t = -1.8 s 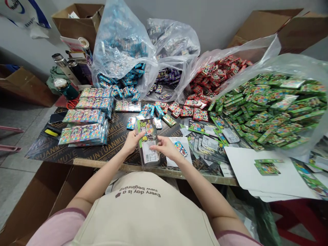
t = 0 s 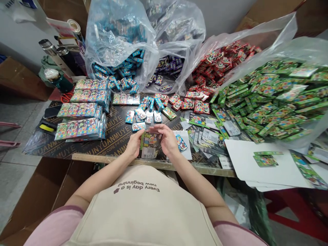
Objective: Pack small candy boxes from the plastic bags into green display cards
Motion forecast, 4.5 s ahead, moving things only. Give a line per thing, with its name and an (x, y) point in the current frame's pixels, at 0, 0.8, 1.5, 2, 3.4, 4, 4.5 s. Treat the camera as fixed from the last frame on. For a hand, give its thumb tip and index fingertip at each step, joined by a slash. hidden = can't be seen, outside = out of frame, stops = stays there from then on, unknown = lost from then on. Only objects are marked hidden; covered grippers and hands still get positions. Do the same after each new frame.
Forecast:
clear sleeve with green printed header: (150, 145) (148, 147) (139, 139) (132, 147) stops
blue candy box: (157, 117) (157, 117) (158, 117) (155, 126) (151, 143) stops
left hand: (144, 130)/(147, 133) (149, 134)/(149, 133) (128, 125)/(128, 123) (147, 158)/(151, 141) (147, 152)/(151, 143) (150, 155)/(152, 143) (150, 154)/(151, 143)
right hand: (158, 131)/(155, 128) (155, 133)/(153, 133) (156, 123)/(160, 115) (155, 116)/(157, 121) (159, 96)/(162, 88) (173, 67)/(171, 60) (176, 62)/(173, 59)

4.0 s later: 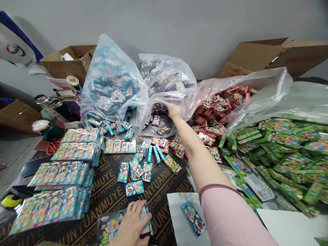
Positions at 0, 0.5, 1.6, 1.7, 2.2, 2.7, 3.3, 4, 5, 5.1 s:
clear sleeve with green printed header: (125, 224) (125, 225) (126, 231) (126, 234) (127, 228) (120, 245) (123, 234) (125, 229) outside outside
blue candy box: (147, 220) (147, 219) (145, 233) (146, 236) hidden hidden hidden hidden hidden hidden
handful of purple candy boxes: (165, 109) (167, 110) (156, 157) stops
purple candy box: hidden hidden (159, 198) (159, 198) (160, 192) (146, 223) (160, 230) (158, 235) hidden hidden
left hand: (148, 241)/(151, 215) (148, 238)/(150, 215) (144, 242)/(141, 207) (146, 244)/(143, 210) (145, 242)/(146, 208) (147, 235)/(143, 212) outside/(145, 209) (140, 238)/(140, 202) (161, 236)/(152, 233) (158, 233)/(149, 233)
right hand: (167, 109)/(165, 103) (169, 105)/(166, 101) (153, 235)/(150, 215) (152, 238)/(149, 221) (151, 191)/(159, 172) (148, 226)/(148, 214) (159, 238)/(159, 209) (158, 225)/(158, 196) (162, 214)/(155, 215) (160, 239)/(157, 207)

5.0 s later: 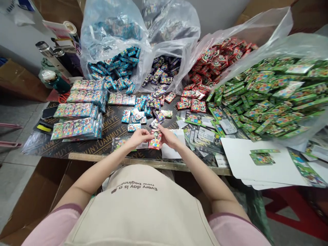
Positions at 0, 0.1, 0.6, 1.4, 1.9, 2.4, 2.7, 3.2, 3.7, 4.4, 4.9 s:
handful of green candy boxes: hidden hidden hidden hidden hidden (268, 78) (223, 99) (195, 108) stops
green candy box: hidden hidden hidden hidden hidden hidden hidden (167, 135) (151, 135) (154, 140) (152, 140)
left hand: (155, 135)/(149, 138) (153, 133)/(147, 138) (141, 152)/(144, 131) (141, 150)/(151, 140) (141, 150)/(149, 143) (141, 151)/(149, 142) (142, 151)/(149, 142) (161, 139)/(159, 135) (148, 132)/(146, 133) (137, 153)/(140, 132) (137, 151)/(139, 128)
right hand: (157, 127)/(152, 133) (154, 136)/(154, 126) (153, 147)/(155, 133) (194, 114)/(203, 107) (244, 105)/(283, 101) (253, 89)/(266, 75) (228, 102)/(226, 96) (170, 130)/(164, 122) (154, 138)/(150, 138) (153, 147)/(155, 134) (153, 149)/(154, 131)

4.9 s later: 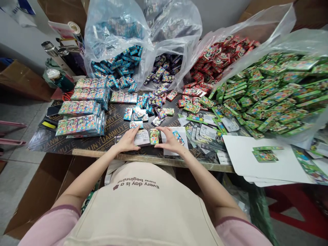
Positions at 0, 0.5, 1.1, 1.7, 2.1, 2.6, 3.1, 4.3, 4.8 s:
clear sleeve with green printed header: (134, 139) (146, 132) (147, 137) (146, 137) (147, 138) (147, 138) (147, 138) (138, 133) (136, 134)
green candy box: (154, 137) (149, 117) hidden hidden hidden hidden hidden hidden hidden
left hand: (139, 148)/(141, 124) (146, 125)/(143, 119) (142, 118)/(143, 120) (146, 120)/(144, 121) (149, 125)/(152, 124) (149, 125)/(150, 124) (145, 125)/(146, 126) (140, 141)/(147, 133) (145, 129)/(148, 119)
right hand: (155, 145)/(155, 128) (157, 114)/(158, 110) (153, 117)/(155, 114) (152, 119)/(153, 120) (158, 124)/(156, 120) (179, 127)/(177, 129) (157, 119)/(160, 121) (171, 128)/(171, 127) (172, 127)/(170, 129)

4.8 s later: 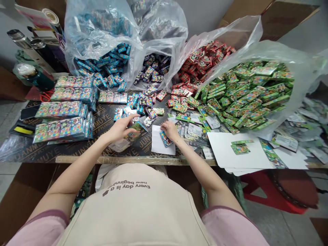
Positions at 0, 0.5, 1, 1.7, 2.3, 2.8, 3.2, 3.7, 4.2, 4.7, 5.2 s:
clear sleeve with green printed header: (127, 137) (136, 139) (133, 141) (133, 142) (132, 142) (132, 142) (128, 119) (112, 96) stops
clear sleeve with green printed header: hidden hidden hidden hidden hidden hidden hidden hidden (181, 121) (155, 103) (124, 134)
left hand: (136, 131)/(139, 121) (134, 130)/(133, 123) (133, 126)/(132, 125) (132, 131)/(131, 132) (133, 130)/(133, 131) (136, 131)/(131, 131) (127, 123)/(127, 120) (118, 102)/(121, 96) (133, 102)/(131, 94) (159, 118)/(147, 90) (127, 124)/(140, 124)
right hand: (162, 127)/(161, 129) (149, 122)/(150, 114) (140, 124)/(143, 117) (142, 128)/(144, 121) (133, 125)/(139, 127) (130, 127)/(136, 125) (154, 113)/(155, 110) (181, 121)/(184, 113) (189, 115)/(184, 109) (161, 102)/(153, 102) (132, 117)/(140, 116)

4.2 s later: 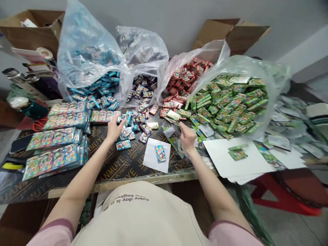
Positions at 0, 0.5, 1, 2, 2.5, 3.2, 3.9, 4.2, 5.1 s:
clear sleeve with green printed header: (175, 135) (147, 124) (120, 160) (128, 162) (131, 152) (133, 161) (134, 164) (135, 165) (112, 167)
left hand: (126, 122)/(124, 114) (152, 137)/(138, 112) (122, 149)/(135, 145) (124, 154)/(131, 152) (126, 154)/(126, 151) (126, 145)/(127, 146) (132, 149)/(131, 147) (133, 154)/(134, 156) (112, 163)/(105, 152)
right hand: (181, 129)/(177, 123) (152, 124)/(145, 122) (126, 142)/(133, 139) (133, 145)/(132, 144) (131, 157)/(132, 152) (142, 140)/(133, 144) (139, 148)/(138, 147) (140, 150)/(139, 149) (123, 136)/(124, 138)

